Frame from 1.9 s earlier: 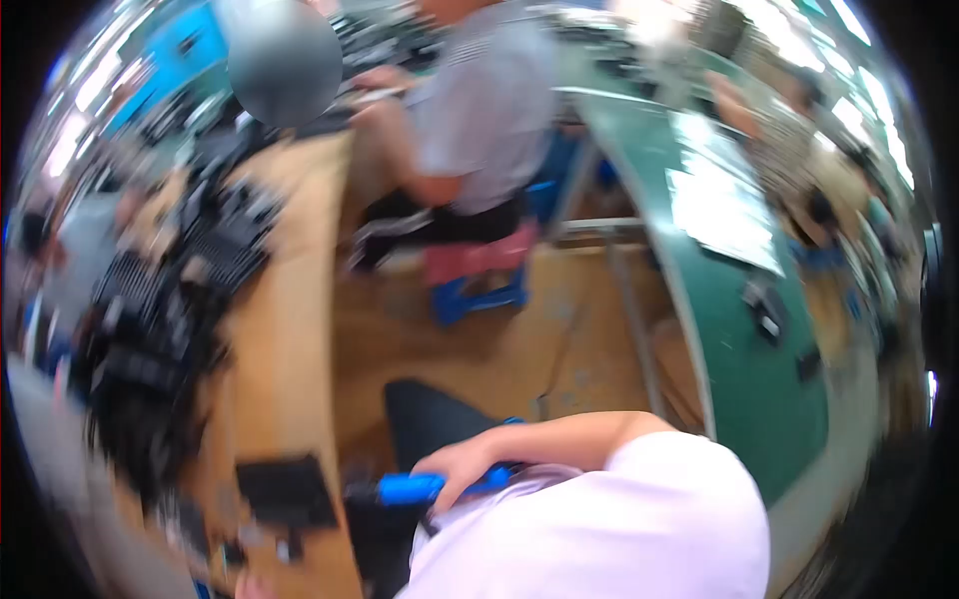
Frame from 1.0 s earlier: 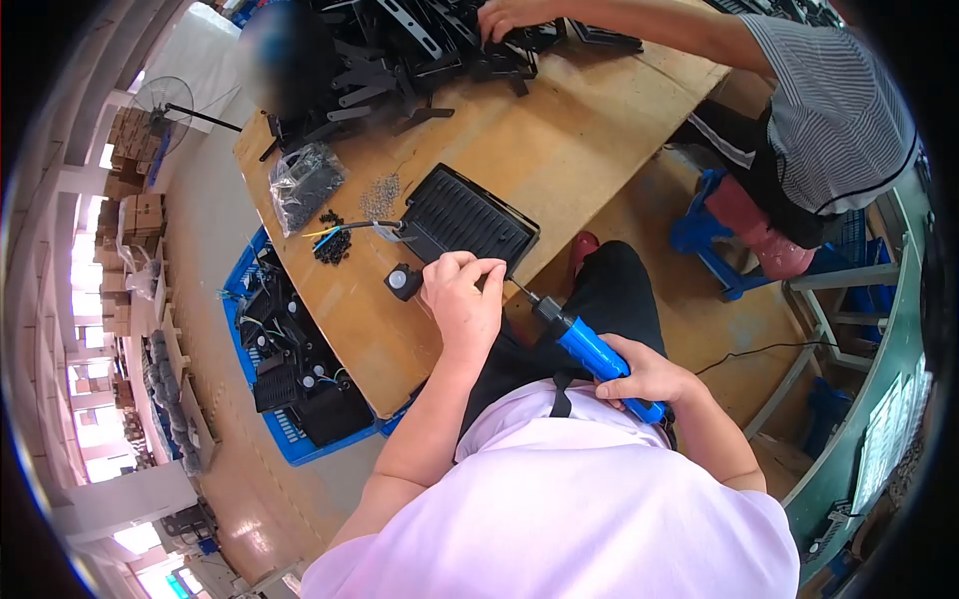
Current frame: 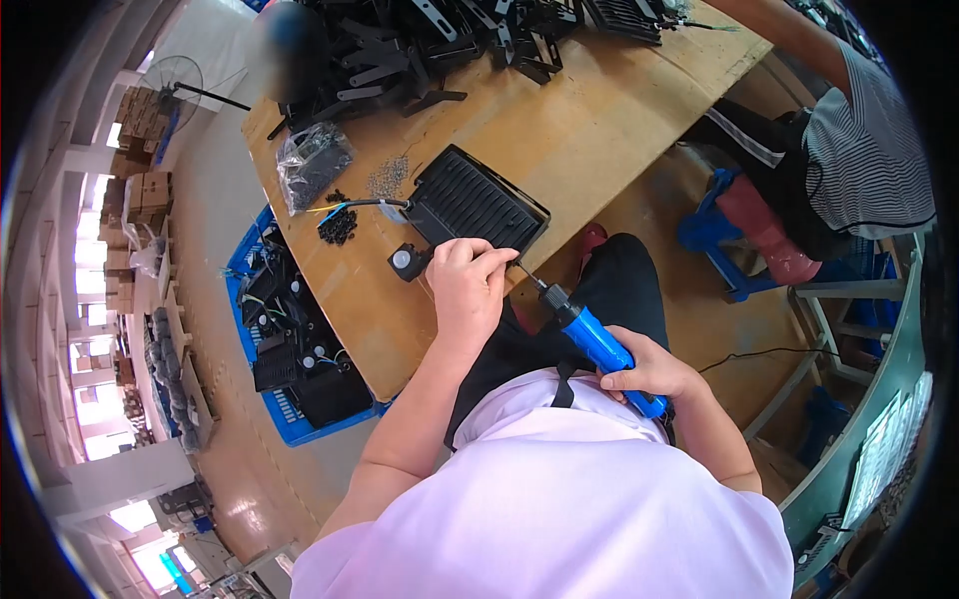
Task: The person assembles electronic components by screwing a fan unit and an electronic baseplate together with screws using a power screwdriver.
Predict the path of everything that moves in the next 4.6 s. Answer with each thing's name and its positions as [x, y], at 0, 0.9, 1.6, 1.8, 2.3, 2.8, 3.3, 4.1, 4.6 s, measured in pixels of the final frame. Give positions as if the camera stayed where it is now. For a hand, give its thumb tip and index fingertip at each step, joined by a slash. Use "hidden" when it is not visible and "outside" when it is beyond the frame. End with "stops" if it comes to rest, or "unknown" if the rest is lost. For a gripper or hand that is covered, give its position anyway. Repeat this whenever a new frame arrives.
blue power screwdriver: [599, 343] [600, 342] [594, 343] [592, 344] [587, 345] [585, 347] [584, 344] [577, 344] [616, 346]
left hand: [503, 264]/[509, 254] [472, 222]/[491, 192] [496, 210]/[520, 196] [495, 210]/[520, 195] [491, 211]/[519, 195] [492, 209]/[519, 194] [496, 208]/[518, 193] [501, 207]/[518, 191] [505, 229]/[523, 196]
right hand: [599, 386]/[590, 344] [599, 384]/[589, 343] [592, 385]/[585, 343] [590, 388]/[583, 347] [583, 389]/[580, 348] [578, 388]/[576, 350] [575, 383]/[573, 349] [581, 378]/[565, 356] [614, 395]/[618, 355]

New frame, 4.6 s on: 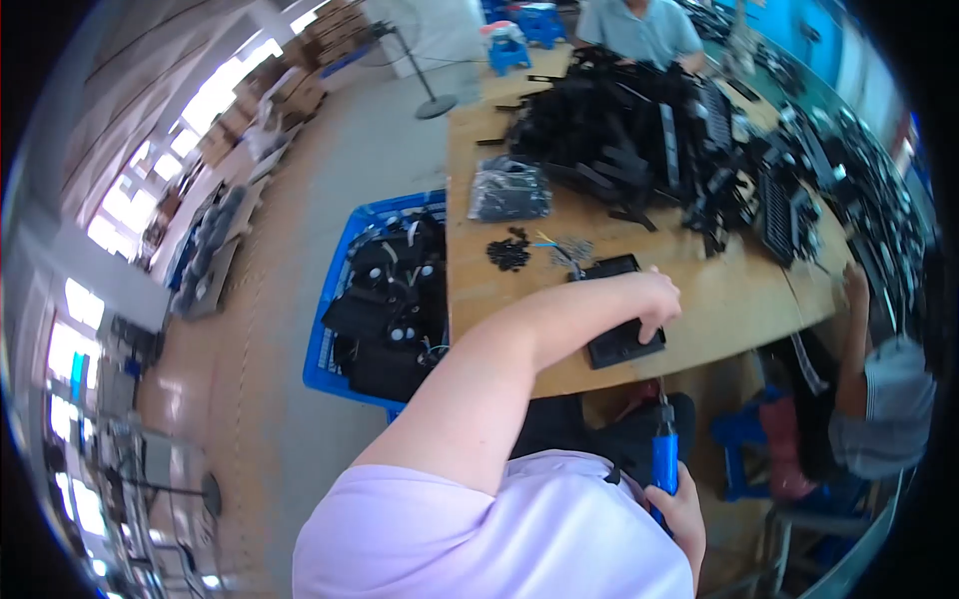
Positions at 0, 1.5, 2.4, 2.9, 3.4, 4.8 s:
blue power screwdriver: [665, 458] [675, 427] hidden hidden [675, 437] [689, 405]
black finned housing with sensor: [617, 311] [398, 240] hidden hidden hidden hidden
left hand: [636, 340]/[656, 325] [372, 208]/[365, 218] unknown
right hand: [647, 492]/[660, 467] [662, 448]/[671, 435] unknown

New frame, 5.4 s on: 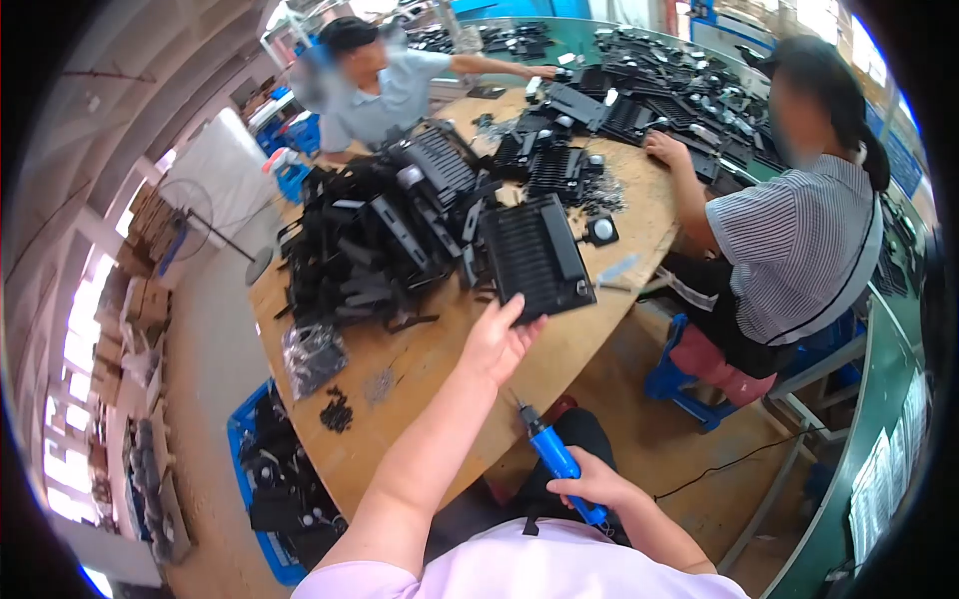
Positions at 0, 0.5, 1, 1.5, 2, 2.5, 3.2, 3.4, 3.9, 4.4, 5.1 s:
blue power screwdriver: [557, 457] [555, 460] [555, 457] [554, 454] [553, 457] [550, 456] [547, 458] [548, 458] [548, 459] [543, 477] [553, 480]
black finned housing with sensor: [536, 258] [430, 421] [441, 416] [441, 416] [441, 416] [441, 416] [441, 416] [441, 416] [455, 407] stops
black metal U-bracket: hidden hidden hidden [462, 273] [357, 269] [375, 448] [382, 435] [377, 435] [414, 444] [407, 443] [396, 440]
left hand: [516, 296]/[522, 289] [428, 455]/[436, 448] [443, 356]/[442, 354] [486, 278]/[488, 285] [377, 230]/[391, 254] [463, 465]/[451, 470] [465, 459]/[453, 457] [469, 466]/[461, 444] [427, 396]/[412, 377] [430, 402]/[417, 381] [339, 387]/[334, 390]
right hand: [547, 487]/[552, 465] [542, 487]/[550, 462] [543, 487]/[551, 462] [543, 485]/[551, 463] [541, 484]/[549, 460] [539, 485]/[549, 458] [536, 486]/[548, 458] [537, 486]/[549, 456] [535, 487]/[546, 459] [536, 507]/[545, 478] [545, 511]/[556, 485]

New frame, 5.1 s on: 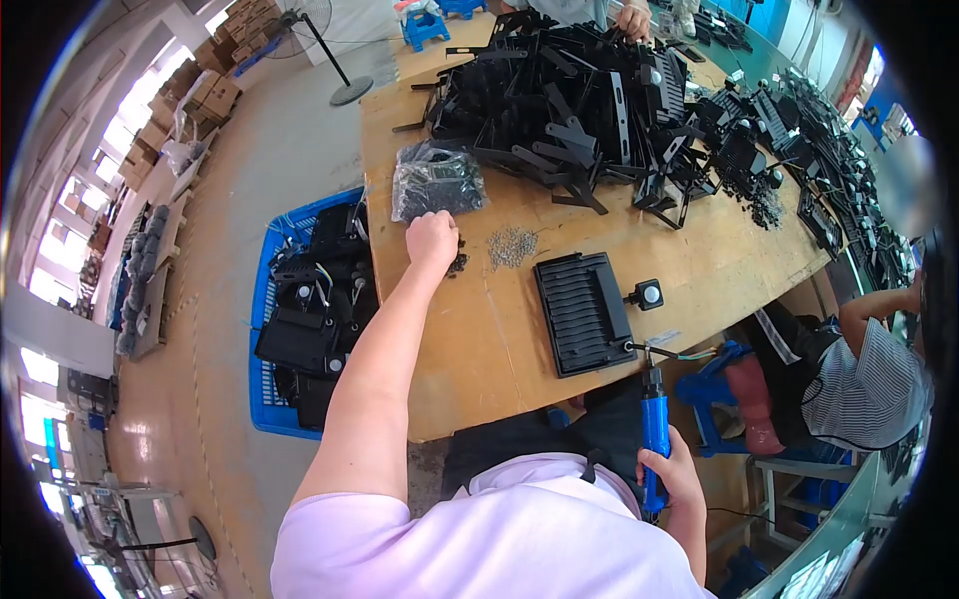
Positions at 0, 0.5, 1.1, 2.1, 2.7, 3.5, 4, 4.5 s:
blue power screwdriver: [655, 427] [682, 435] [631, 464] [628, 467] [642, 456] [649, 466] stops
left hand: [455, 229]/[447, 230] [453, 217]/[450, 209] [574, 345]/[583, 323] [582, 369]/[596, 357] [534, 240]/[533, 227] [522, 230]/[515, 228] [516, 242]/[509, 239] [546, 294]/[548, 294]
right hand: [640, 455]/[649, 433] [663, 461]/[676, 438] [623, 513]/[621, 454] [622, 511]/[617, 463] [649, 498]/[629, 458] [646, 500]/[635, 463] [639, 505]/[631, 467] [638, 505]/[634, 468]

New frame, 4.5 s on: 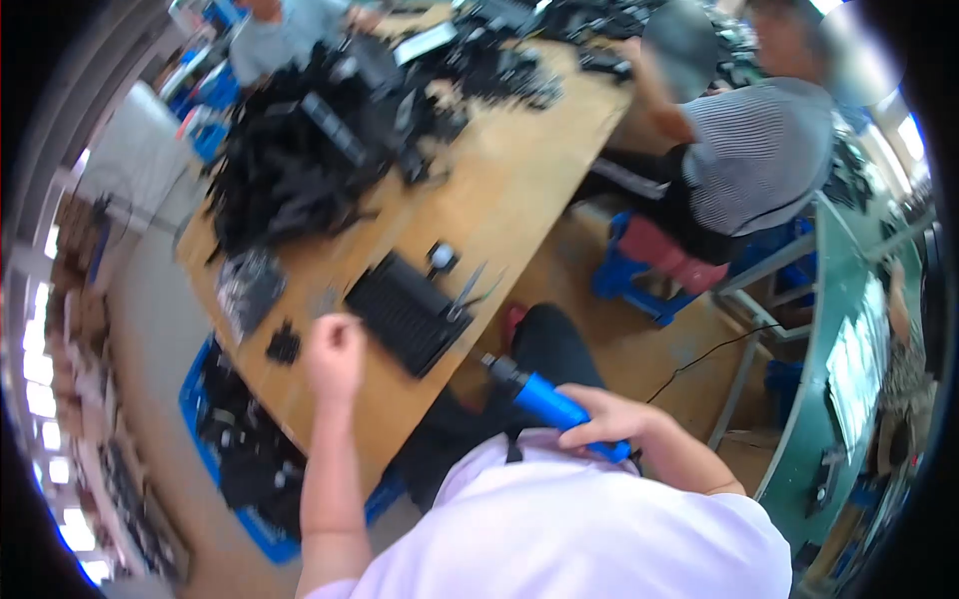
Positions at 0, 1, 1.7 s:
left hand: [350, 324]/[350, 324] [448, 339]/[452, 332] [445, 333]/[445, 326]
right hand: [559, 445]/[544, 410] [550, 425]/[540, 397] [548, 431]/[536, 397]

